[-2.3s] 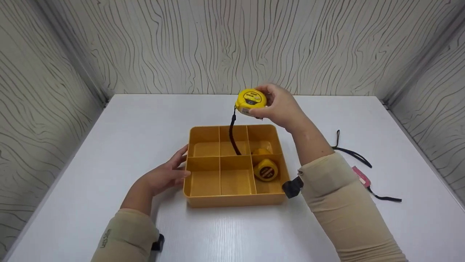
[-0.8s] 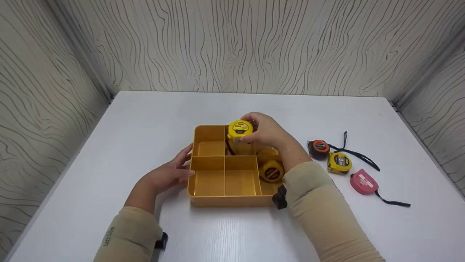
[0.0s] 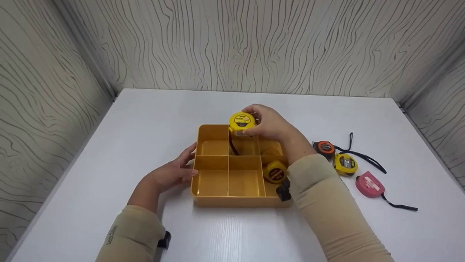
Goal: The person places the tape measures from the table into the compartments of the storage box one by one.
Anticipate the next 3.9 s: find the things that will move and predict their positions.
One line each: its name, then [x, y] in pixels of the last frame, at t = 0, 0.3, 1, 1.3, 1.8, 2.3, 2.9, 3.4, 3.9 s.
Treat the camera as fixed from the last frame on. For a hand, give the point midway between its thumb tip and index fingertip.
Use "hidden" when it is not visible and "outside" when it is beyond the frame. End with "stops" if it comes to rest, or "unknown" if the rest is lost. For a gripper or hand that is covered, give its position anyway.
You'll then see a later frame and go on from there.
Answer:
yellow tape measure with yellow label: [242, 123] [241, 126] [240, 129] [243, 131] [243, 133] [243, 134] [244, 147] stops
right hand: [248, 130] [246, 132] [245, 136] [247, 137] [248, 139] [248, 140] [251, 135] [264, 116] [300, 112]

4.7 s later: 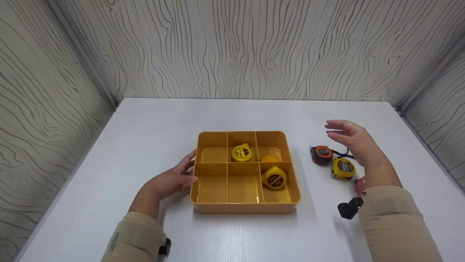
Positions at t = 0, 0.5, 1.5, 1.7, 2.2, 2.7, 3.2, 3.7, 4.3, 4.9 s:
black and orange tape measure: [322, 154] [322, 154] [321, 154] [322, 154] [328, 147] [329, 134] [325, 125] [313, 121] [288, 131] [266, 147]
right hand: [331, 134] [334, 145] [325, 158] [325, 158] [331, 151] [333, 138] [328, 131] [317, 127] [292, 138] [270, 154]

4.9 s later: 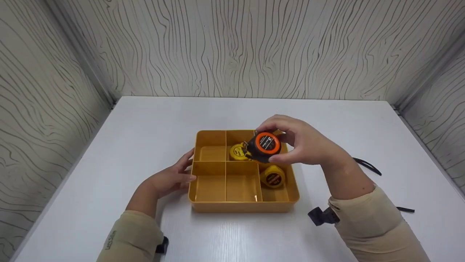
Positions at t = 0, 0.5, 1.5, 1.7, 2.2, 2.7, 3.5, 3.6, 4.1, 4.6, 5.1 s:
black and orange tape measure: [264, 146] [255, 163] [245, 179] [244, 180] [242, 183] [241, 188] stops
right hand: [269, 153] [260, 169] [248, 185] [248, 187] [248, 189] [248, 187] [300, 153] [310, 150] [346, 157] [352, 168] [348, 172]

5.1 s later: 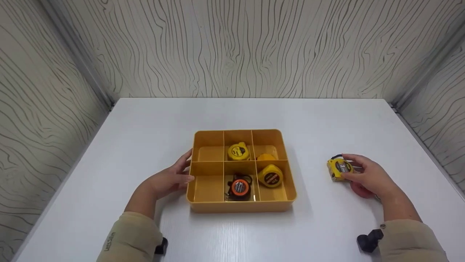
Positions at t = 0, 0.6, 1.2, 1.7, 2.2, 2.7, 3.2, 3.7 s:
yellow tape measure with gray label: [340, 168] [340, 169] [342, 168] [347, 160] [346, 138] [334, 123] [310, 109] [270, 103]
right hand: [346, 171] [343, 175] [344, 176] [350, 166] [350, 144] [337, 130] [313, 115] [275, 110]

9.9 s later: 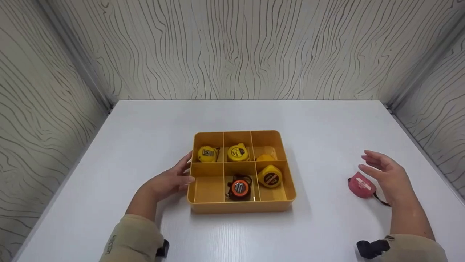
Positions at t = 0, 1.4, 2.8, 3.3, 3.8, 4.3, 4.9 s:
pink tape measure: [362, 186] [361, 185] [359, 175] [346, 160] [327, 147] [301, 139] [264, 137]
right hand: [367, 164] [366, 192] [367, 181] [354, 167] [333, 153] [308, 144] [270, 143]

